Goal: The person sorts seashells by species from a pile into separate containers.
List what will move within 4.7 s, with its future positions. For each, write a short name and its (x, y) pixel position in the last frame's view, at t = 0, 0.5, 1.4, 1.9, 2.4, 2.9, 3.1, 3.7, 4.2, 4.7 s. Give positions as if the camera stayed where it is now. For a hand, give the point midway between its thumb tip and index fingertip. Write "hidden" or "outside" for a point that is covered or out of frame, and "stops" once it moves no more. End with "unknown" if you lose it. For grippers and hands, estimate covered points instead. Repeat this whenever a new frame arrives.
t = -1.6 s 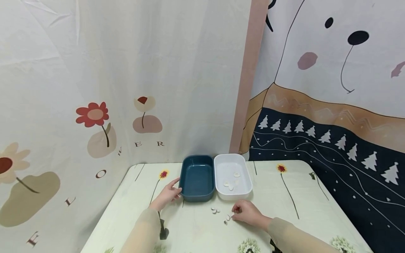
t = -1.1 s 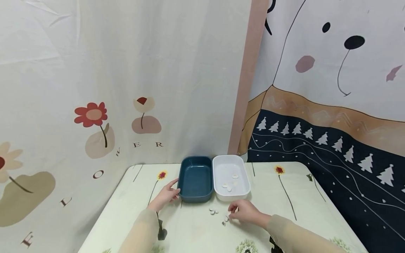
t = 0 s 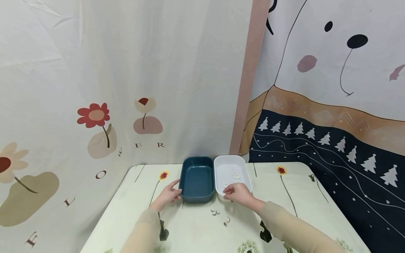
small white seashell: (224, 195) (214, 186) (191, 182) stops
right hand: (218, 196) (210, 189) (203, 179) (205, 183) (209, 197) (218, 210) (221, 214) (221, 221) stops

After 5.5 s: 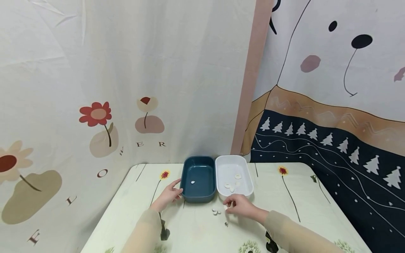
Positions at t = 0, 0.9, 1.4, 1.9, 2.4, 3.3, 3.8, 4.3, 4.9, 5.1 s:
white seashell with tan inside: (226, 207) (220, 192) (214, 183) (208, 179) (207, 178) (207, 190) stops
right hand: (220, 209) (214, 195) (208, 185) (202, 181) (200, 179) (203, 186) (209, 202) (219, 216) (220, 224) (220, 225)

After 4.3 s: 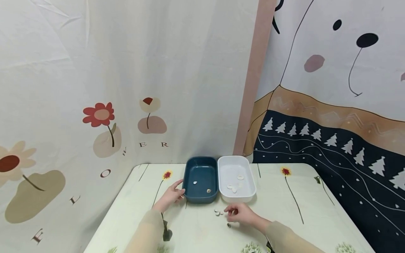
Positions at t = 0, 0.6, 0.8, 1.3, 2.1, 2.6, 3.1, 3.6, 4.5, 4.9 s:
small brownish seashell: (229, 225) (229, 225) (229, 225) (229, 225) (229, 225) (229, 226) (230, 225) (232, 216) (223, 194) (217, 185)
right hand: (221, 217) (222, 225) (222, 226) (221, 227) (221, 228) (223, 229) (224, 229) (226, 218) (218, 195) (212, 187)

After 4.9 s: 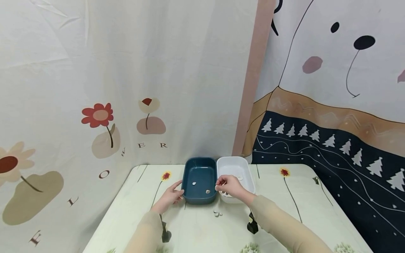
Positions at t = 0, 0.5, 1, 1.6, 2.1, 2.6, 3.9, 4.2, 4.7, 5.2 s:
small brownish seashell: (216, 186) (211, 181) (207, 180) (204, 194) stops
right hand: (211, 188) (207, 183) (203, 180) (204, 182) (207, 191) (213, 209) (214, 216) stops

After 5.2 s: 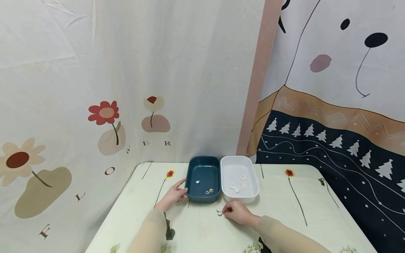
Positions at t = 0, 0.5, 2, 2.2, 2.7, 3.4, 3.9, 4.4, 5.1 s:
small grey-white seashell: (224, 213) (226, 213) (211, 187) (211, 186) (215, 190) stops
right hand: (218, 216) (220, 215) (206, 188) (206, 186) (209, 180) (212, 195) (215, 213) stops

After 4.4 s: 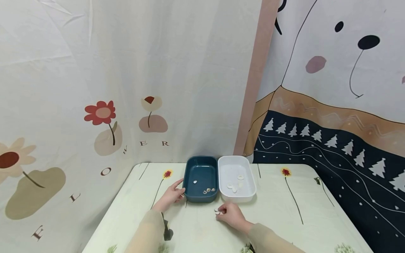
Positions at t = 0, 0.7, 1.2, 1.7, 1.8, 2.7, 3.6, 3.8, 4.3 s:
small round white seashell: (218, 213) (218, 213) (218, 213) (220, 210) (222, 209) (220, 198) (208, 185) stops
right hand: (211, 215) (211, 216) (212, 216) (215, 213) (216, 212) (215, 199) (203, 187) (202, 186) (200, 185)

